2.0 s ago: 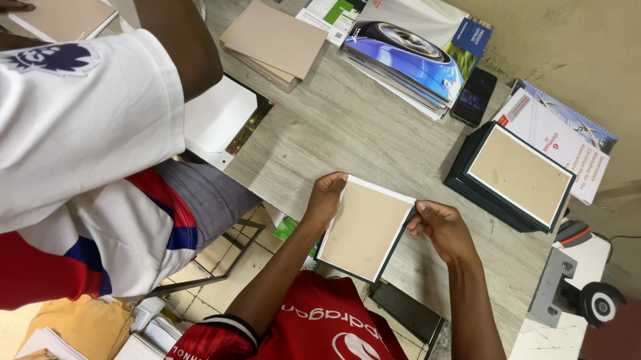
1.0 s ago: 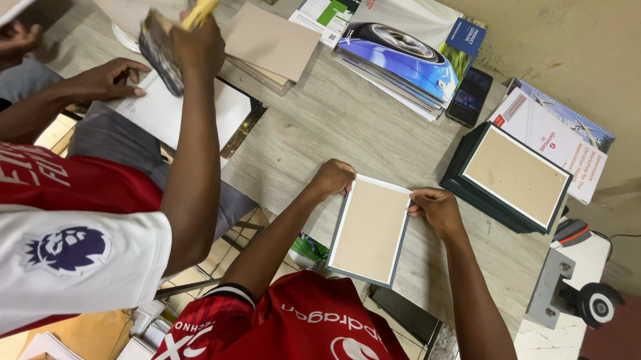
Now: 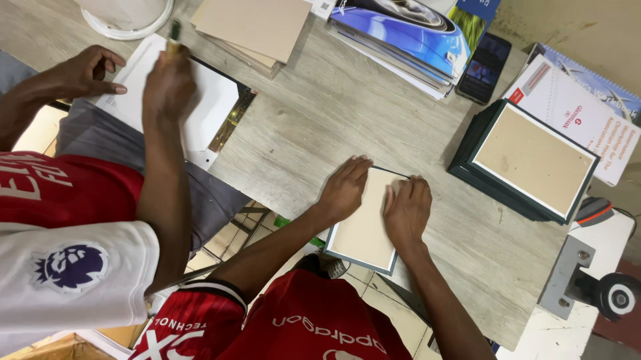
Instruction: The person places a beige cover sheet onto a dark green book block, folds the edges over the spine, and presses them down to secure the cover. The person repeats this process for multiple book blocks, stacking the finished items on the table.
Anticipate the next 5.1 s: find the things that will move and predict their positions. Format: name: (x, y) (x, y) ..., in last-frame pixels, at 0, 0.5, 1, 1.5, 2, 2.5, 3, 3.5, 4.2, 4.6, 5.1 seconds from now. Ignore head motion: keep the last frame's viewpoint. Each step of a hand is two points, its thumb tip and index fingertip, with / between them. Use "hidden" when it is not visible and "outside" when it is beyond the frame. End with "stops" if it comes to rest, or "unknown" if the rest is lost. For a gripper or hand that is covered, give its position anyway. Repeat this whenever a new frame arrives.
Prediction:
left hand: (362, 179)/(370, 168) (380, 185)/(386, 171) (388, 190)/(392, 176) (383, 194)/(393, 174) (389, 205)/(401, 182) (389, 208)/(394, 190) (389, 204)/(390, 176) (386, 207)/(378, 171) (387, 203)/(378, 173) (387, 202)/(378, 173) (388, 202)/(374, 170)
right hand: (390, 186)/(402, 181) (381, 186)/(398, 177) (388, 187)/(395, 178) (385, 194)/(390, 179) (393, 197)/(407, 184) (398, 199)/(404, 186) (392, 198)/(400, 179) (391, 199)/(400, 179) (400, 196)/(408, 186) (398, 198)/(407, 178) (424, 203)/(433, 193)

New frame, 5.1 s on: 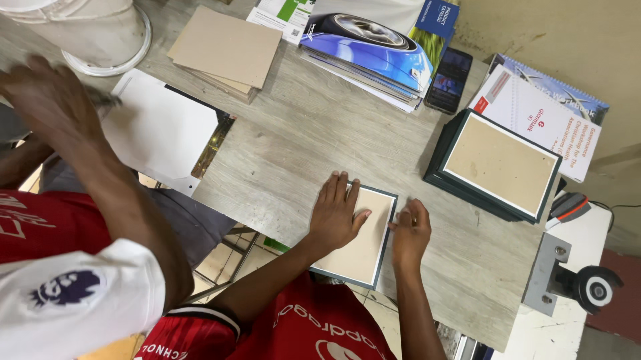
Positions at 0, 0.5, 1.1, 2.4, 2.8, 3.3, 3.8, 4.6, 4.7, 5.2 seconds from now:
beige board with dark green cover: (359, 236) (365, 243) (396, 285) (407, 297) (398, 287) (398, 273) (381, 256) (368, 208) (366, 206) (373, 206)
left hand: (371, 213)/(356, 183) (355, 192)/(345, 204) (386, 252)/(348, 260) (362, 269)/(331, 276) (342, 262)/(334, 273) (337, 238)/(332, 264) (328, 220)/(336, 243) (321, 233)/(317, 253) (321, 233)/(316, 252) (331, 239)/(323, 264)
right hand: (406, 211)/(414, 201) (387, 204)/(377, 206) (397, 241)/(430, 260) (418, 255)/(444, 274) (413, 243)/(417, 263) (421, 226)/(423, 245) (409, 210)/(400, 216) (397, 248)/(394, 270) (380, 265)/(373, 266) (385, 261)/(379, 271)

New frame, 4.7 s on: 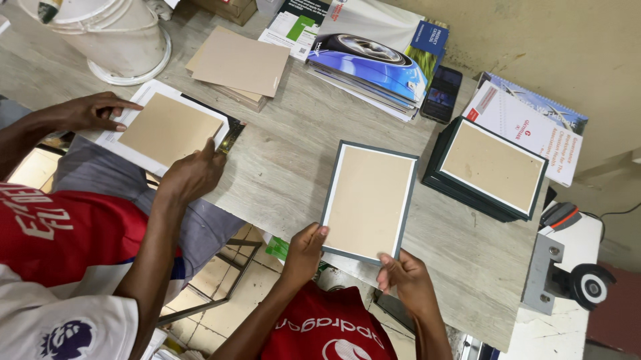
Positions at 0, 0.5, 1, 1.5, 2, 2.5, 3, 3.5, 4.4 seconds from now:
beige board with dark green cover: (369, 203) (375, 204) (492, 174) (488, 166) hidden hidden hidden hidden hidden
stack of dark green covers: (490, 167) (490, 167) (490, 167) (490, 167) (504, 160) (445, 213) (434, 210) stops
left hand: (326, 228)/(321, 247) (336, 234)/(328, 259) (413, 142)/(439, 158) (459, 151)/(430, 140) (473, 146)/(455, 129) (393, 206)/(402, 182) (392, 211)/(386, 173) (396, 200)/(389, 172) (401, 194)/(390, 175)
right hand: (383, 258)/(376, 261) (387, 256)/(382, 267) (530, 236)/(540, 226) (542, 197)/(546, 200) (536, 170)/(538, 169) (469, 238)/(490, 219) (487, 233)/(483, 209) (487, 222)/(473, 213) (449, 215)/(471, 208)

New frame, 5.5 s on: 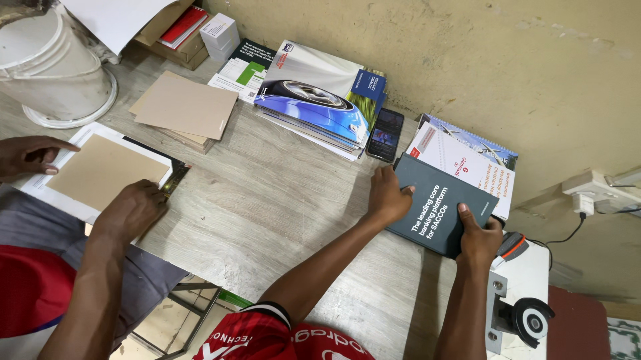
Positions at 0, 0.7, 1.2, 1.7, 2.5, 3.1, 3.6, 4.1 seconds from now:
stack of dark green covers: (439, 207) (389, 235) (380, 236) (378, 241) (377, 243) (377, 242) (437, 202) (432, 205)
left hand: (411, 188)/(392, 170) (348, 230)/(338, 195) (337, 223)/(332, 195) (330, 224)/(331, 202) (344, 242)/(327, 201) (344, 245)/(328, 206) (413, 194)/(390, 189) (411, 180)/(387, 177)
right hand: (458, 202)/(476, 214) (404, 256)/(430, 236) (434, 257)/(427, 233) (427, 254)/(420, 253) (387, 264)/(411, 236) (382, 264)/(412, 236) (446, 194)/(466, 202) (479, 206)/(476, 209)

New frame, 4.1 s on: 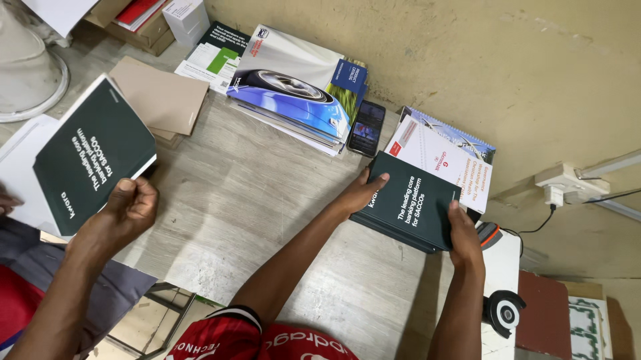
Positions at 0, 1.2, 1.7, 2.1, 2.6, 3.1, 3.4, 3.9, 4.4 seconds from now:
beige board with dark green cover: (67, 173) (67, 173) (67, 173) (67, 173) (67, 173) (231, 213) (270, 290) (297, 293) (303, 263)
left hand: (390, 175)/(366, 170) (365, 219)/(359, 188) (365, 220)/(358, 189) (300, 286)/(310, 277) (189, 243)/(181, 233) (191, 241)/(170, 226) (279, 269)/(308, 218) (286, 259)/(289, 243) (296, 249)/(289, 217)
right hand: (456, 201)/(453, 203) (413, 243)/(452, 226) (409, 243)/(449, 227) (386, 274)/(389, 267) (299, 227)/(301, 221) (251, 231)/(259, 222) (311, 279)/(307, 276) (324, 290)/(322, 264) (335, 264)/(338, 244)

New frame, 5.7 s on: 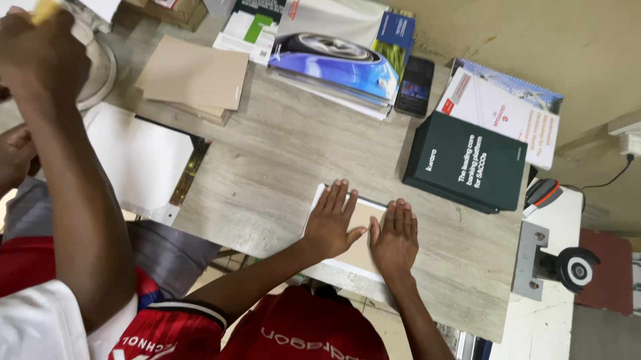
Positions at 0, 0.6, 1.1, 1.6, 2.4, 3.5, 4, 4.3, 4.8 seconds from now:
beige board with dark green cover: (359, 234) (357, 232) (362, 236) (362, 236) (381, 268) (363, 253) (367, 227) (366, 233) (366, 236)
left hand: (367, 229)/(355, 194) (366, 225)/(348, 191) (368, 223)/(353, 193) (367, 223)/(359, 194) (370, 242)/(361, 218) (344, 220)/(348, 205) (354, 203)/(353, 181) (379, 225)/(387, 208) (380, 229)/(384, 219)
right hand: (371, 217)/(392, 203) (367, 216)/(371, 199) (369, 225)/(390, 202) (374, 223)/(392, 205) (380, 292)/(368, 289) (392, 248)/(394, 230) (398, 226)/(404, 208) (394, 235)/(399, 215) (383, 228)/(390, 214)

